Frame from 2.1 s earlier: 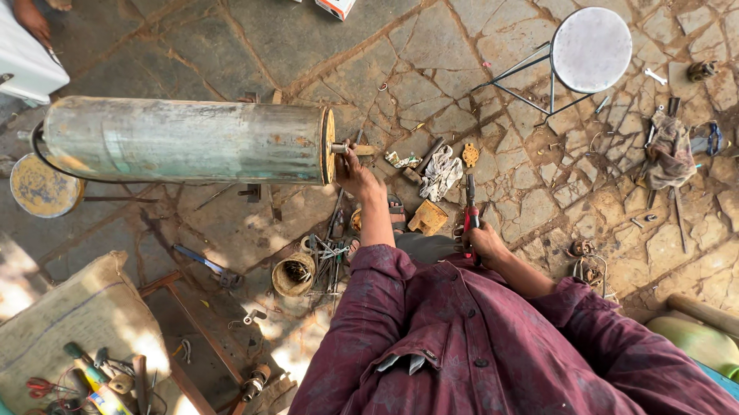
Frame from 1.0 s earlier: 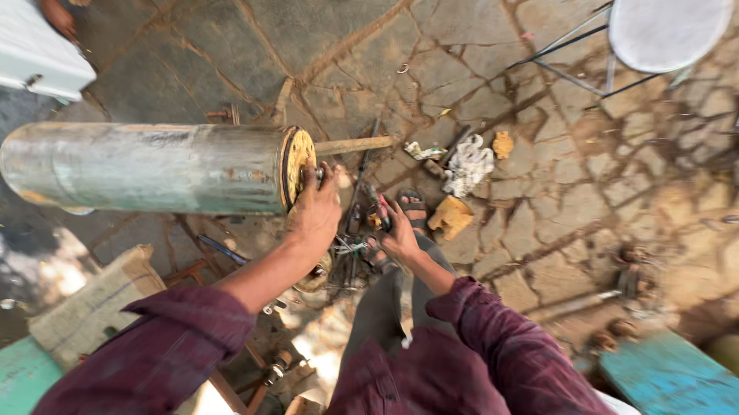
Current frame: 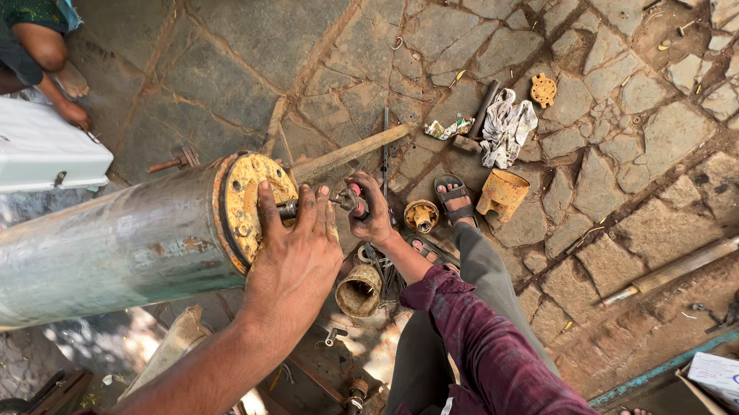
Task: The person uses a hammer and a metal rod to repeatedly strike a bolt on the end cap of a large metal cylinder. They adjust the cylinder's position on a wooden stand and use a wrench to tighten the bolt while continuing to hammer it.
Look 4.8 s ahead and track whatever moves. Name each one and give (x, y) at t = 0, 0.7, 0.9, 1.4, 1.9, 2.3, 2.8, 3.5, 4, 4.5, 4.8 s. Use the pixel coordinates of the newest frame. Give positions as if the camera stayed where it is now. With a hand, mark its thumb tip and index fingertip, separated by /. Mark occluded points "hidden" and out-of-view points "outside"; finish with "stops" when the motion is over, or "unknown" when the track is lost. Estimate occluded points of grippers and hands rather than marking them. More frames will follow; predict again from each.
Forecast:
large metal cylinder: (133, 244) (83, 247) (71, 249) (18, 264) (15, 268) (30, 272) (30, 272) (50, 261) (44, 262) (64, 252) (95, 246)
red-handled pliers: (353, 203) (357, 198) (360, 199) (367, 212) (354, 239) (353, 272) (340, 357) (344, 283) (185, 295) (149, 214) (238, 98)
bent metal rod (hex key): (331, 199) (327, 177) (332, 172) (349, 171) (317, 165) (308, 173) (281, 196) (293, 184) (280, 186) (268, 188) (260, 189)
left hand: (306, 256)/(307, 230) (284, 281)/(276, 213) (286, 270)/(257, 202) (279, 276)/(226, 203) (271, 256)/(221, 173) (273, 252)/(264, 231) (354, 282)/(347, 282) (219, 200)/(106, 139) (227, 211)/(141, 151) (245, 208)/(156, 152) (254, 215)/(186, 154)
right hand: (354, 200)/(353, 178) (346, 201)/(356, 184) (362, 210)/(364, 193) (367, 231)/(372, 212) (360, 289)/(363, 297) (358, 319)/(380, 283) (356, 402)/(362, 411) (361, 409)/(370, 407) (204, 286)/(208, 295) (186, 198)/(83, 162) outside

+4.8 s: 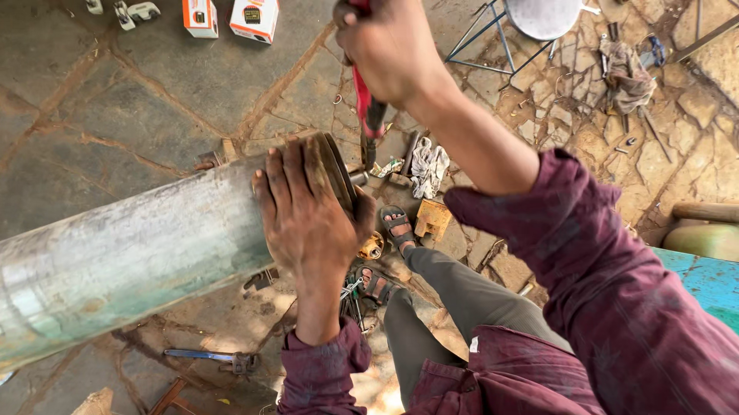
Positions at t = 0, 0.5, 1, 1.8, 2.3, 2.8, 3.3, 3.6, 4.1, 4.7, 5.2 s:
large metal cylinder: (167, 248) (161, 236) (149, 263) (123, 269) (134, 258) (140, 247) (142, 232) (160, 212) (145, 201) (149, 202) (161, 197)
red-handled pliers: (367, 98) (355, 104) (401, 85) (541, 196) (555, 145) (587, 136) (531, 156) (510, 158) (474, 152) (382, 183) (364, 156)
bent metal rod (hex key): (366, 169) (372, 182) hidden hidden (345, 178) (329, 167) (317, 163) (333, 145) (335, 137) (353, 171) hidden
left hand: (358, 192)/(304, 143) (374, 188)/(325, 152) (401, 214)/(382, 189) (360, 208)/(364, 195) (324, 192)/(320, 177) (317, 182)/(325, 173) (305, 166)/(314, 161) (321, 152)/(322, 141) (334, 145)/(327, 133) (335, 144)/(323, 136) (340, 142)/(331, 132)
right hand: (341, 22)/(349, 27) (327, 52)/(330, 64) (422, 33)/outside (556, 177)/(551, 152) (581, 139)/(602, 58) (612, 134)/(658, 9) (581, 119)/(563, 10) (565, 127)/(531, 24) (522, 142)/(507, 5) (394, 172)/(323, 70) (356, 143)/(325, 107)

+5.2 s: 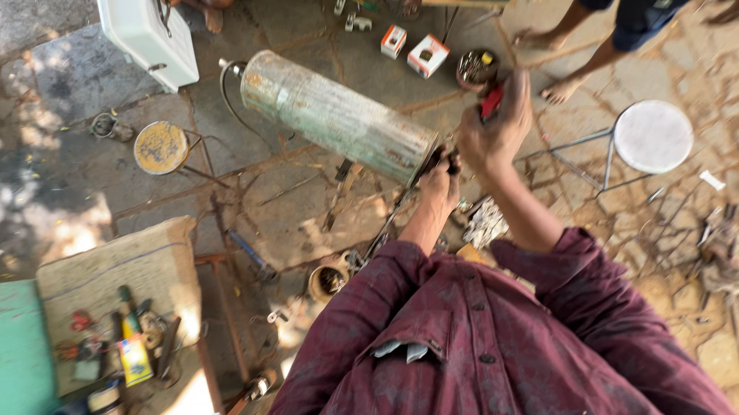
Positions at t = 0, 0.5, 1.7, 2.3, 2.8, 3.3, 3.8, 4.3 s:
large metal cylinder: (339, 118) (346, 100) (368, 19) outside (403, 67) (394, 84) (375, 129) (375, 129)
red-handled pliers: (487, 107) (504, 97) (503, 70) (516, 54) (495, 97) (557, 151) (513, 231) (453, 213)
bent metal rod (hex key): hidden hidden hidden (484, 104) (473, 143) (454, 177) (439, 202) (429, 219)
left hand: (449, 154)/(448, 147) (456, 152)/(461, 150) (452, 157)/(440, 116) (455, 144)/(443, 119) (454, 164)/(445, 148) (452, 194)/(455, 189) (441, 206)/(437, 201) (417, 221)/(412, 216)
right hand: (487, 104)/(490, 78) (494, 111)/(506, 82) (523, 77)/(526, 34) (530, 19)/(530, 1) (520, 39)/(523, 23) (596, 145)/(601, 108) (509, 203)/(509, 192) (439, 220)/(444, 221)

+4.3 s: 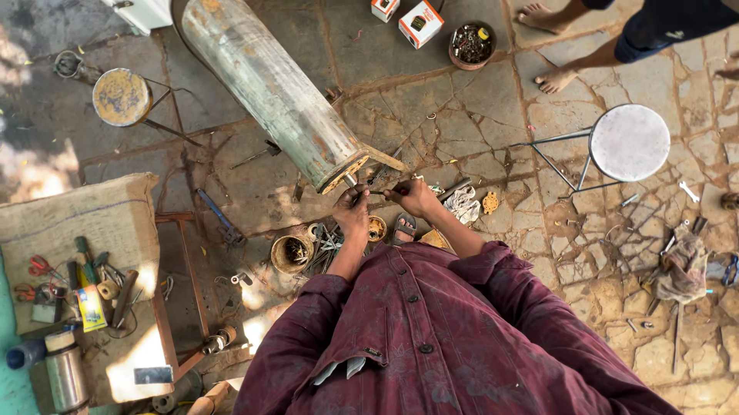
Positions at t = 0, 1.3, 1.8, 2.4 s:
red-handled pliers: (403, 189) (509, 212) (511, 254) (521, 190)
bent metal rod (hex key): (379, 193) (370, 182) (372, 175) (389, 170)
left hand: (368, 193)/(364, 188) (366, 181)/(364, 174) (366, 179)/(364, 176) (386, 172)/(391, 165)
right hand: (386, 195)/(395, 196) (517, 166)/(510, 162) (523, 216)/(511, 225) (530, 194)/(554, 166)

